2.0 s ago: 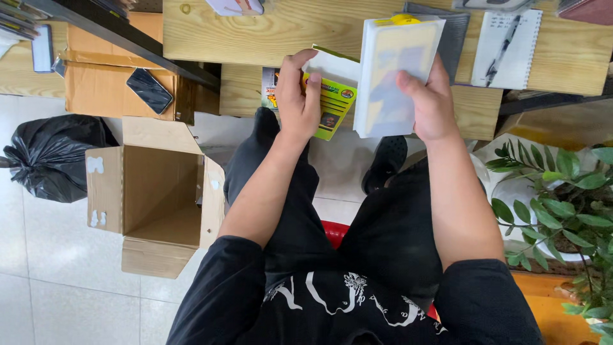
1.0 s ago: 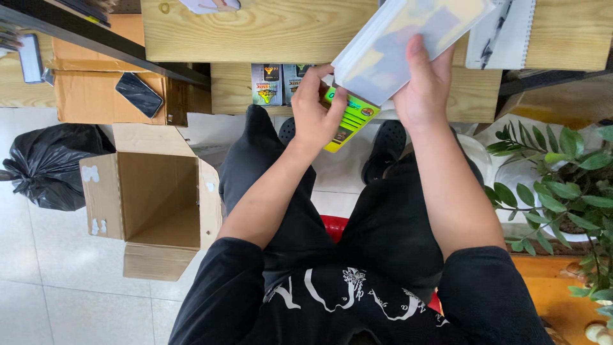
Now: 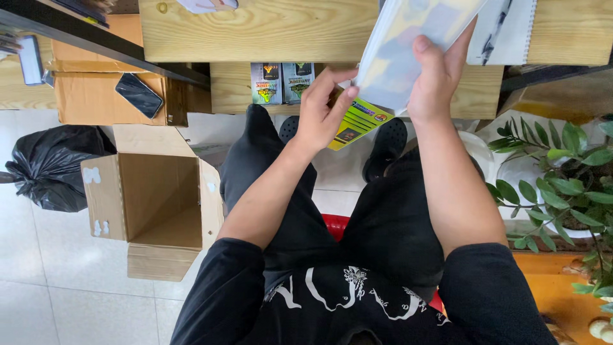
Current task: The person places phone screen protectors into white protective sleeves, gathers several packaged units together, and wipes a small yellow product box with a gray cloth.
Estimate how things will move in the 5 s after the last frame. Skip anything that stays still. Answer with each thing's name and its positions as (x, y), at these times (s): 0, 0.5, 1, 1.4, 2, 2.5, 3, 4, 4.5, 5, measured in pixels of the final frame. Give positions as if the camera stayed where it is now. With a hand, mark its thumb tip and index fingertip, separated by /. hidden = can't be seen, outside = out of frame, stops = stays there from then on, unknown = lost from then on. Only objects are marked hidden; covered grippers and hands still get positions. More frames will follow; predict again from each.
yellow-green screen protector box: (357, 119) (344, 115) (334, 98) (335, 77) (344, 34) (333, 35) stops
stack of sleeved screen protectors with yellow tabs: (410, 46) (389, 44) (340, 76) (341, 61) (344, 27) (333, 24) hidden hidden hidden hidden
left hand: (353, 89)/(355, 77) (345, 84)/(331, 63) (329, 84)/(309, 59) (334, 74)/(314, 47) (337, 31)/(318, 2) (311, 24)/outside (322, 28)/(314, 16) (313, 27)/(321, 21) (310, 29)/(322, 23) (304, 25)/(323, 23)
right hand: (421, 41)/outside (388, 57)/(396, 29) (352, 82)/(356, 67) (349, 75)/(346, 67) (356, 38)/(354, 37) (350, 35)/(373, 11) (358, 31)/(379, 3) (362, 26)/(358, 23) (357, 31)/(357, 26) (361, 28)/(355, 26)

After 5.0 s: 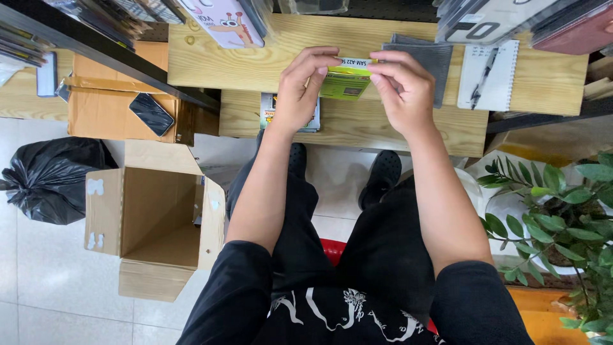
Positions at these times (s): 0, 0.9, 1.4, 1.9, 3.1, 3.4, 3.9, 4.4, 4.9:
yellow-green screen protector box: (347, 79) (348, 77) (349, 77) (353, 67) (360, 76) (360, 74) (361, 74) (337, 98) (336, 100)
left hand: (324, 65)/(340, 65) (330, 71)/(339, 68) (330, 70)/(338, 67) (368, 80)/(338, 38) (376, 95)/(360, 56) (375, 93)/(359, 49) (373, 93)/(366, 62) (306, 64)/(339, 42) (305, 68)/(340, 50)
right hand: (372, 71)/(367, 69) (369, 72)/(369, 67) (370, 71)/(368, 67) (366, 75)/(372, 66) (369, 91)/(373, 78) (371, 91)/(372, 78) (368, 94)/(374, 83) (356, 103)/(372, 70) (346, 125)/(339, 113)

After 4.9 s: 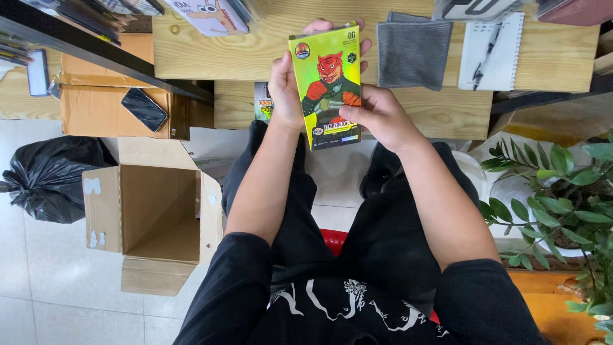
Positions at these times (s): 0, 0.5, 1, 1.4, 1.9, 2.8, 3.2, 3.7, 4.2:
yellow-green screen protector box: (328, 86) (316, 76) (315, 80) (329, 172) (299, 223) (312, 199) (313, 295) (298, 275) (246, 226)
gray cloth: (413, 52) (411, 51) (406, 70) (412, 181) (290, 311) (295, 313) (296, 322) (308, 281) (342, 278)
left hand: (291, 53)/(328, 31) (275, 38)/(313, 13) (275, 37)/(313, 17) (297, 136)/(340, 111) (254, 211)/(297, 178) (286, 226)/(324, 196) (312, 269)/(330, 226) (269, 271)/(283, 239) (194, 227)/(225, 196)
right hand: (340, 112)/(333, 99) (390, 77)/(412, 39) (411, 87)/(409, 72) (407, 188)/(413, 161) (297, 313)/(281, 264) (296, 319)/(285, 276) (304, 283)/(284, 264) (329, 270)/(308, 249) (367, 273)/(355, 250)

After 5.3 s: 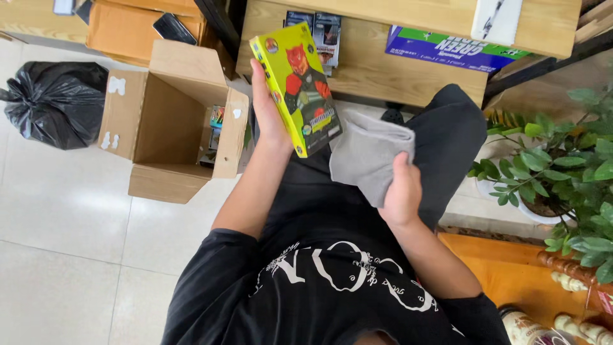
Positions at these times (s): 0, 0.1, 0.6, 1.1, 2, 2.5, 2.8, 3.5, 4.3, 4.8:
yellow-green screen protector box: (298, 88) (310, 102) (310, 94) (325, 102) (337, 164) (333, 142) (295, 86) (308, 90) outside outside
gray cloth: (371, 153) (394, 139) (331, 127) (356, 174) (368, 90) (354, 102) (317, 150) (433, 4) outside outside
left hand: (256, 64)/(303, 47) (269, 68)/(317, 54) (283, 87)/(321, 80) (288, 76)/(309, 71) (326, 135)/(360, 120) (314, 123)/(346, 116) (261, 69)/(310, 51) (287, 75)/(316, 58) outside outside
right hand: (404, 154)/(386, 147) (425, 143)/(408, 143) (310, 173)/(303, 144) (375, 150)/(363, 143) (337, 141)/(336, 99) (352, 135)/(348, 95) (325, 193)/(312, 164) (465, 7)/outside (387, 20)/outside (395, 23)/(392, 0)

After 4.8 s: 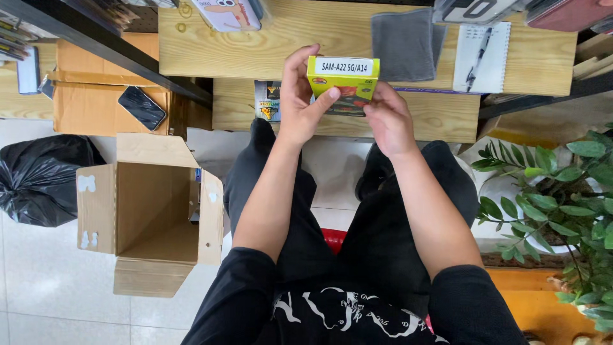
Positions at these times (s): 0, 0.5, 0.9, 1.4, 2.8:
yellow-green screen protector box: (343, 84) (350, 93) (353, 94) (337, 83) (366, 81)
left hand: (337, 89)/(316, 52) (348, 97)/(336, 71) (351, 98)/(344, 75) (326, 69)/(329, 59) (343, 106)/(348, 68)
right hand: (365, 108)/(359, 83) (369, 113)/(361, 91) (370, 115)/(362, 92) (377, 94)/(375, 76) (472, 167)/(470, 165)

